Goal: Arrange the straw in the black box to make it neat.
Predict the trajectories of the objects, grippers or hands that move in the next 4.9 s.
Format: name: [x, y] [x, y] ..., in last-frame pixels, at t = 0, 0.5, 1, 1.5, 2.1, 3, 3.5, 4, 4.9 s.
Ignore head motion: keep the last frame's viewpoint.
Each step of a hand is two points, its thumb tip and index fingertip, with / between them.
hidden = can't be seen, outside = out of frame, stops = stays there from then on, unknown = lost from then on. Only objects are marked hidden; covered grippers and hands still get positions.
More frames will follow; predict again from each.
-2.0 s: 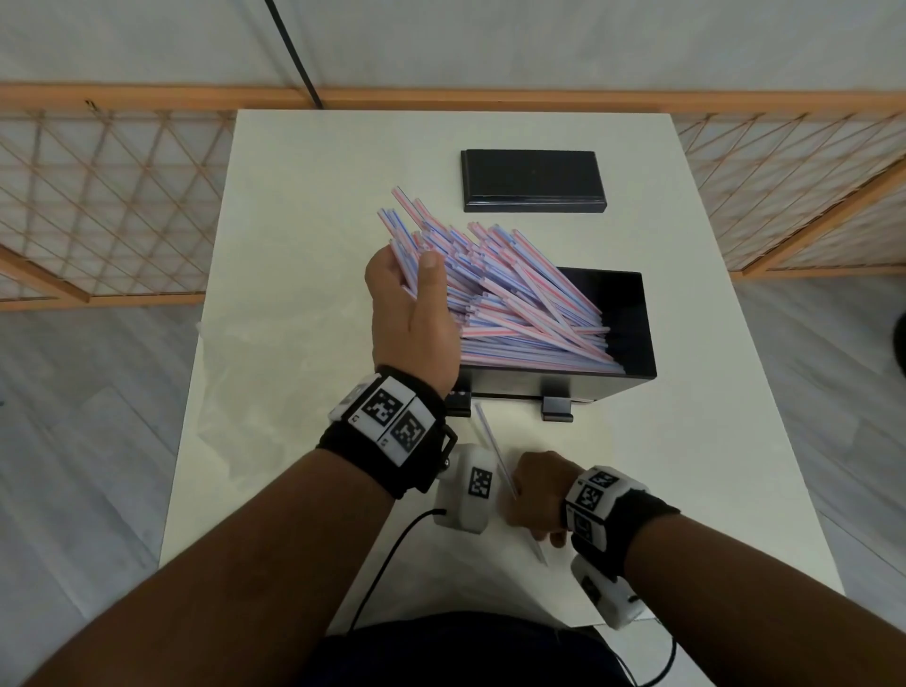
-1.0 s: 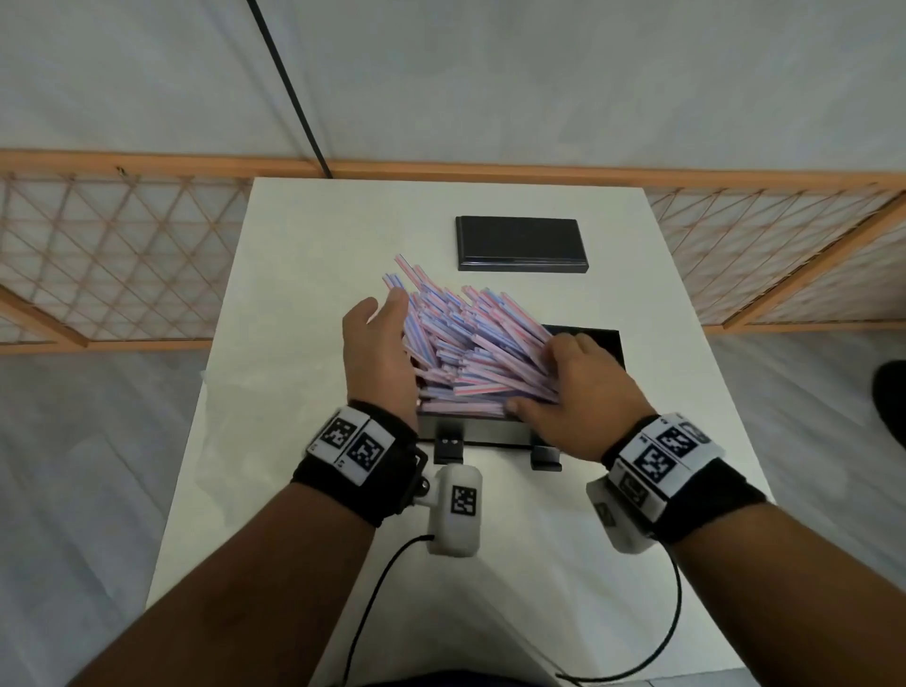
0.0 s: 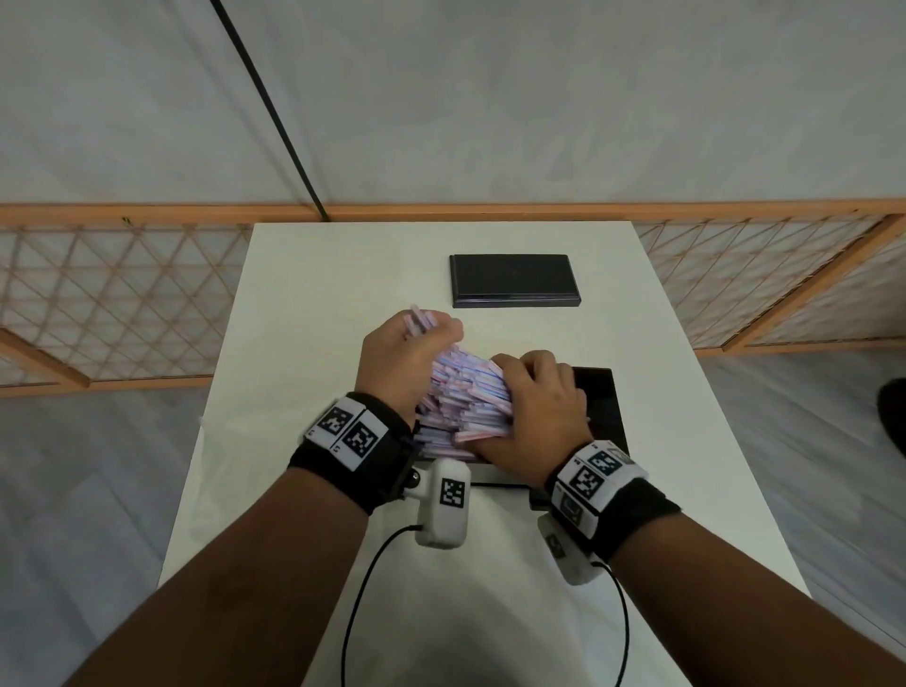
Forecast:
left hand: [463, 326]/[456, 328] [441, 333]/[419, 335] [372, 324]/[390, 338] [368, 331]/[388, 354] [368, 326]/[379, 362] [391, 329]/[376, 350] [364, 330]/[371, 343] [346, 332]/[352, 331] [363, 350]/[364, 340]
right hand: [459, 438]/[492, 367] [436, 440]/[478, 375] [485, 448]/[499, 432] [465, 448]/[501, 438] [444, 452]/[482, 418] [466, 472]/[504, 453] [444, 459]/[465, 450] [457, 463]/[486, 434] [449, 471]/[462, 437]

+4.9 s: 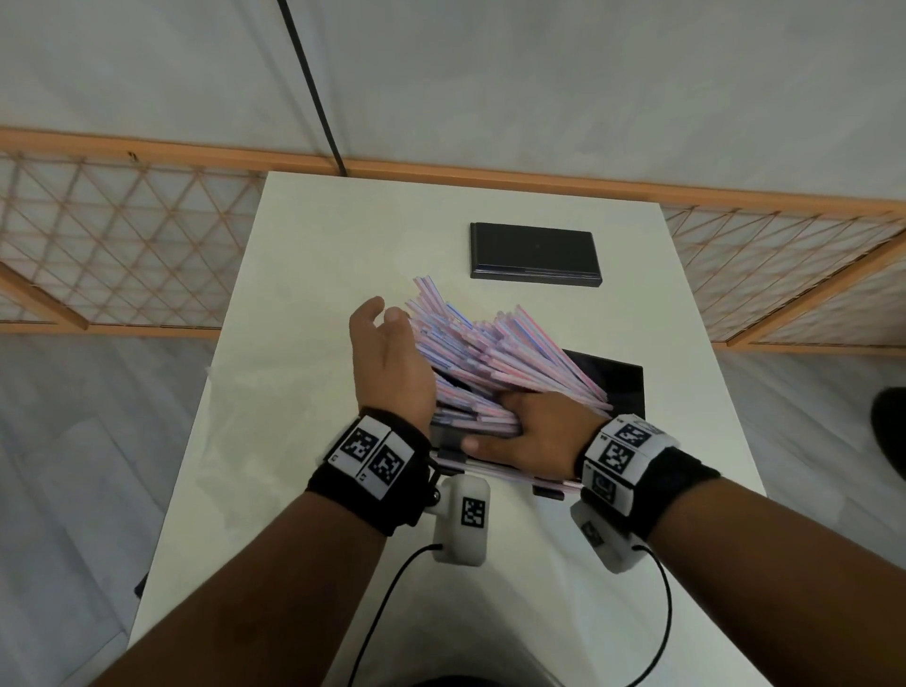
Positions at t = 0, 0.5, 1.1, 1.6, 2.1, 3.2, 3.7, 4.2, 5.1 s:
bunch of pink and blue striped straws: [488, 365] [485, 358] [493, 373] [494, 370] [492, 371] [482, 367] [498, 367] [498, 364] [509, 393]
left hand: [388, 311]/[387, 301] [394, 317]/[392, 302] [397, 315]/[400, 311] [397, 311]/[397, 307] [397, 308]/[394, 304] [385, 297]/[368, 296] [408, 302]/[412, 318] [434, 320]/[418, 335] [462, 346]/[423, 364]
right hand: [467, 442]/[478, 409] [452, 410]/[512, 438] [509, 449]/[534, 450] [493, 434]/[512, 426] [480, 457]/[494, 426] [478, 434]/[504, 403] [491, 451]/[509, 407] [467, 444]/[485, 398] [567, 485]/[591, 473]

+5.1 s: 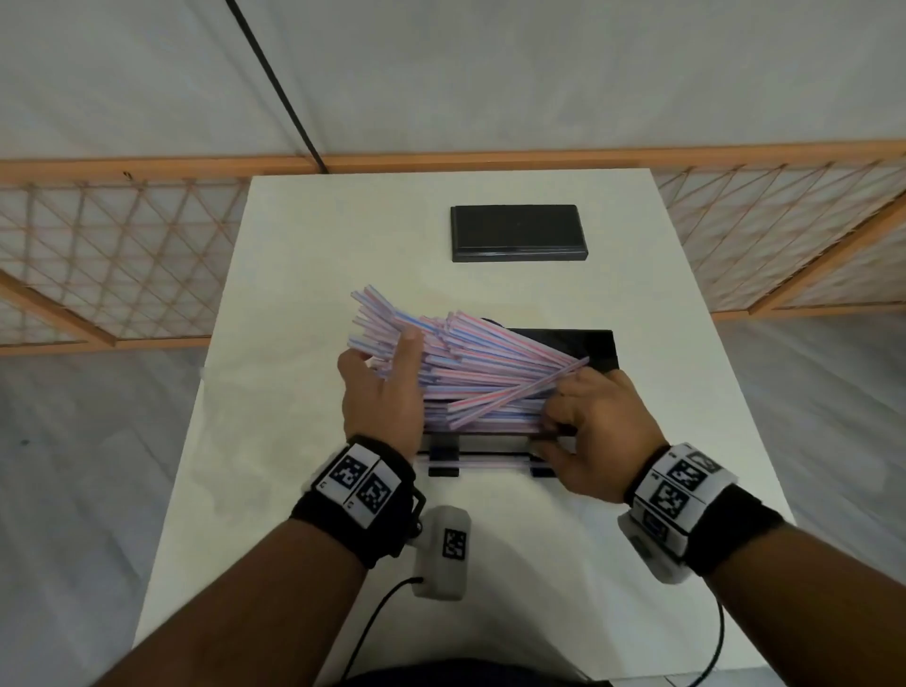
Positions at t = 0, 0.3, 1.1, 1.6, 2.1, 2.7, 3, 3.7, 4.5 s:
left hand: [411, 323]/[386, 346] [390, 337]/[361, 363] [419, 323]/[344, 328] [398, 318]/[341, 330] [360, 316]/[346, 341] [375, 329]/[348, 331] [379, 333]/[347, 330] [394, 326]/[341, 326] [402, 336]/[332, 330]
right hand: [537, 457]/[560, 444] [524, 412]/[511, 403] [483, 437]/[506, 437] [502, 474]/[503, 480] [492, 399]/[519, 399] [462, 431]/[492, 407] [454, 429]/[489, 404] [448, 414]/[476, 392] [502, 445]/[516, 409]

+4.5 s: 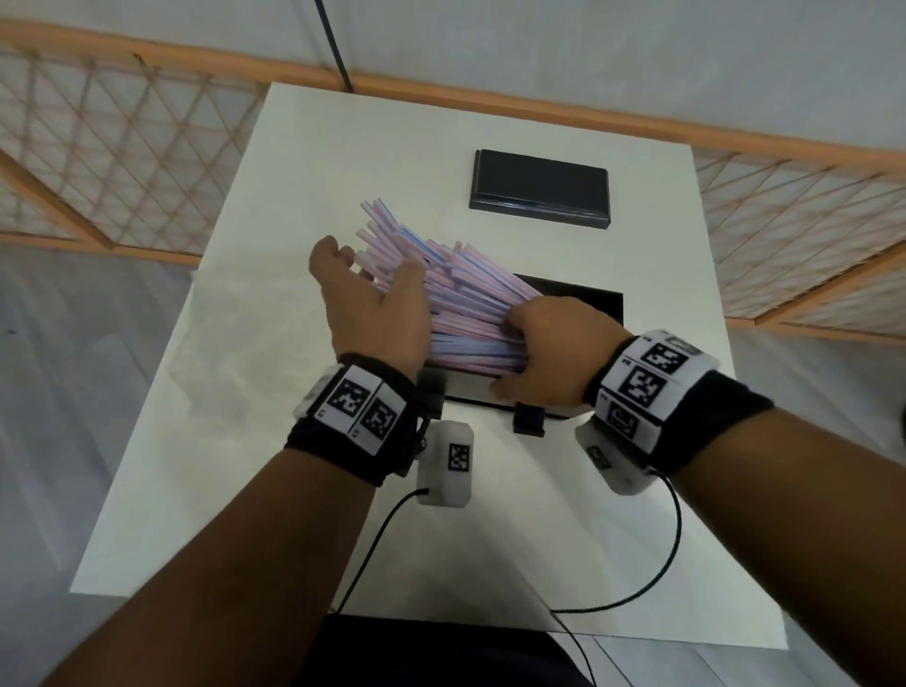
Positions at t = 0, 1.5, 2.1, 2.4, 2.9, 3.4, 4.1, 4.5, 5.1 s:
bunch of pink and blue striped straws: [464, 305] [445, 290] [446, 293] [456, 303] [451, 296] [454, 282] [454, 288] [459, 304] [447, 294]
left hand: [406, 257]/[332, 241] [382, 219]/[372, 234] [347, 204]/[338, 227] [345, 203]/[363, 236] [375, 230]/[378, 257] [390, 238]/[368, 246] [367, 216]/[338, 226] [379, 237]/[375, 259] [387, 215]/[370, 241]
right hand: [490, 387]/[510, 354] [421, 339]/[462, 345] [459, 352]/[470, 314] [475, 379]/[485, 349] [426, 372]/[463, 345] [401, 330]/[447, 345] [431, 346]/[465, 340] [482, 372]/[513, 379] [459, 340]/[481, 345]

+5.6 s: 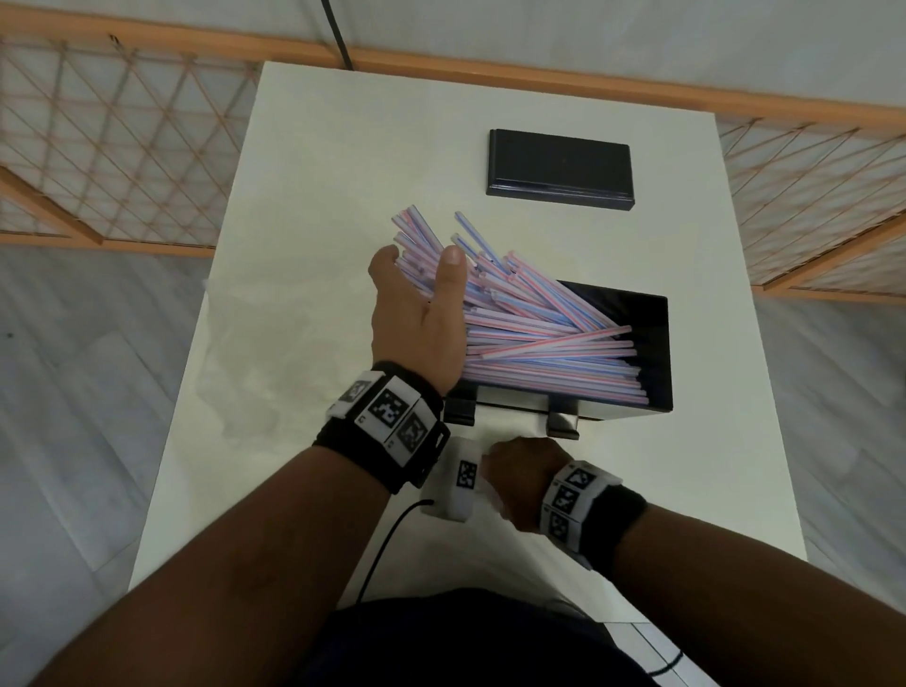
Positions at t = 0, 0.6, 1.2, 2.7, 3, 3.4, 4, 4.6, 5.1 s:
bunch of pink and blue striped straws: [517, 326] [514, 323] [493, 314] [494, 310] [498, 311] [509, 307] [503, 326] stops
left hand: [447, 249]/[400, 245] [389, 221]/[365, 227] [411, 245]/[397, 248] [474, 243]/[410, 245] [481, 226]/[449, 207] [480, 213]/[486, 241] [406, 219]/[388, 234] [418, 248]/[434, 249] [439, 244]/[427, 228]
right hand: [503, 502]/[492, 477] [520, 466]/[521, 468] [526, 369]/[541, 358] [523, 357]/[568, 371] [521, 355]/[548, 292] [502, 338]/[518, 292] [515, 371]/[560, 322] [473, 346]/[491, 299] [490, 344]/[519, 291]

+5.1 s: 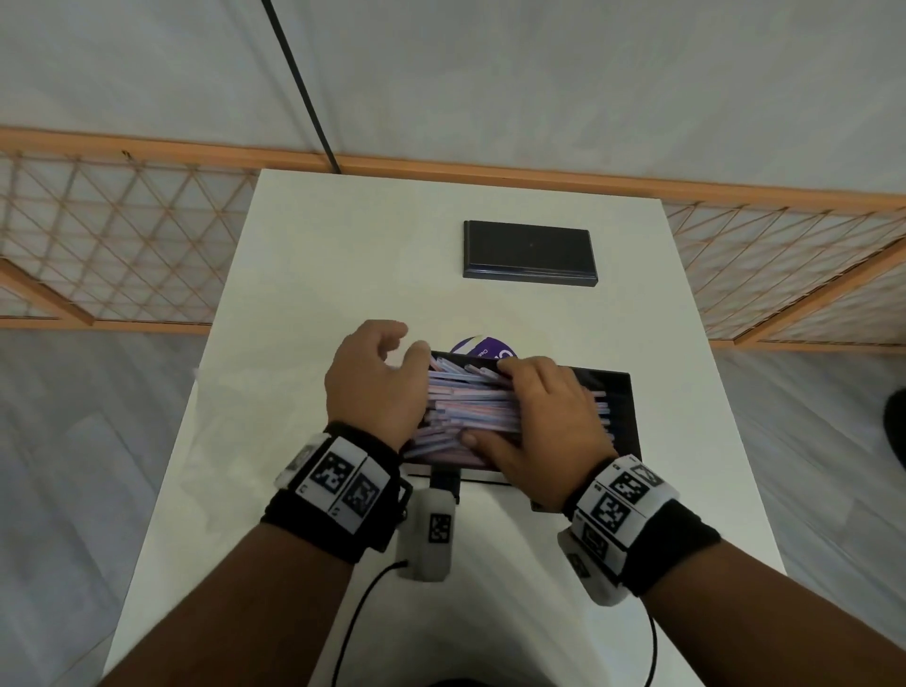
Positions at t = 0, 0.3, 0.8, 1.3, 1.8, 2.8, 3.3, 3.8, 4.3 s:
left hand: [417, 338]/[406, 323] [436, 353]/[440, 345] [449, 272]/[449, 270] [436, 300]/[440, 308] [428, 331]/[429, 353] [460, 356]/[455, 353] [429, 308]/[444, 316] [414, 332]/[426, 337] [425, 350]/[409, 345]
right hand: [467, 429]/[493, 374] [479, 427]/[497, 379] [473, 415]/[499, 356] [518, 389]/[525, 402] [454, 452]/[477, 371] [458, 461]/[477, 390] [471, 420]/[488, 360] [465, 414]/[478, 369] [470, 415]/[488, 393]

